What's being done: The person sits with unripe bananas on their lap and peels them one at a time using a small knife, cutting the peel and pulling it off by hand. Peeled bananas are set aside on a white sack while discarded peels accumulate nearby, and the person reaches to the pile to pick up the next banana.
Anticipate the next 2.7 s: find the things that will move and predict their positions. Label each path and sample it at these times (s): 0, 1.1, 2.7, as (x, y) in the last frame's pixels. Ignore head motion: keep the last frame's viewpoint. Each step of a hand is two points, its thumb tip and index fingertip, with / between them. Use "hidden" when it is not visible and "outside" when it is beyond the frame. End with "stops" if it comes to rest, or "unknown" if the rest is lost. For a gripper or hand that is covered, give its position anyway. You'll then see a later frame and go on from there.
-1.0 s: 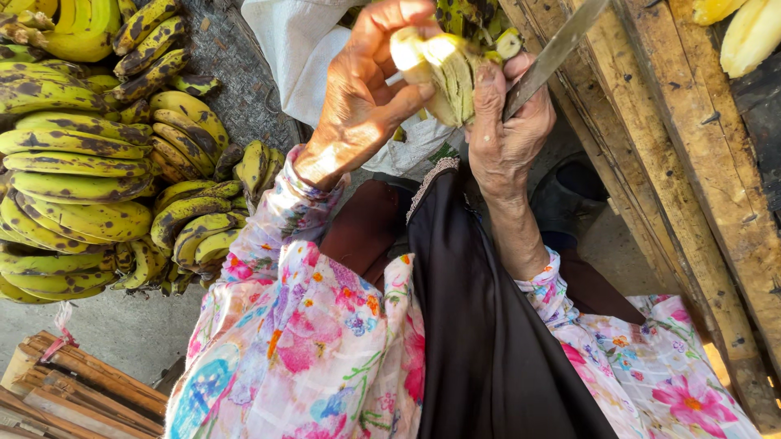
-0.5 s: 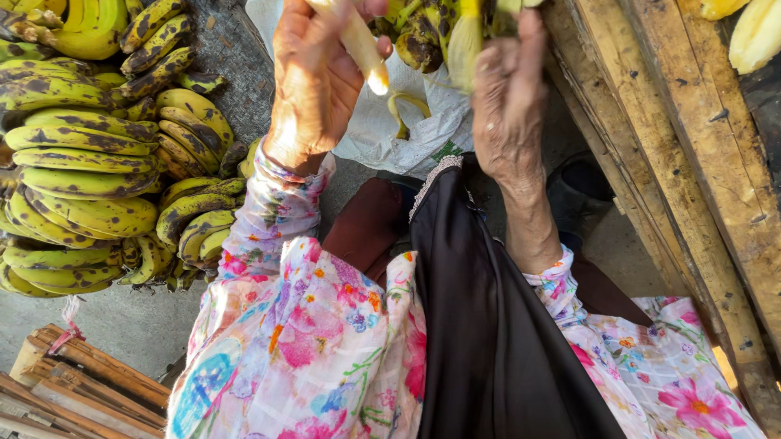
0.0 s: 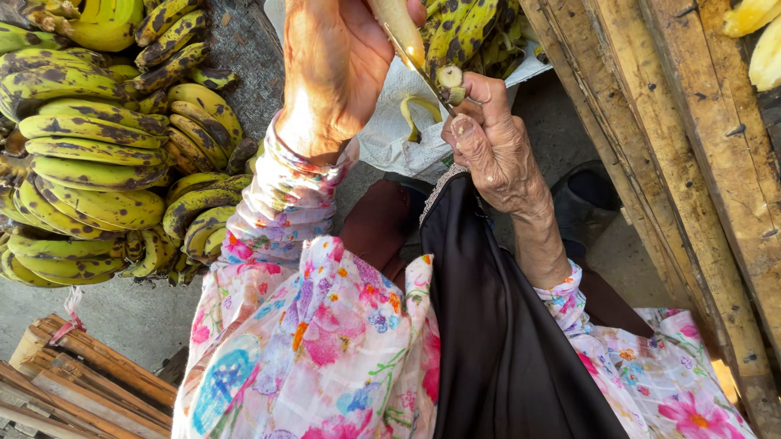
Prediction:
small knife: (423, 76) (411, 43) (356, 59)
pale peeled banana: (398, 27) (434, 78) hidden
left hand: outside (389, 1)/(441, 39) unknown
right hand: (457, 121)/(455, 79) (445, 106)/(467, 69) (363, 110)/(372, 77)

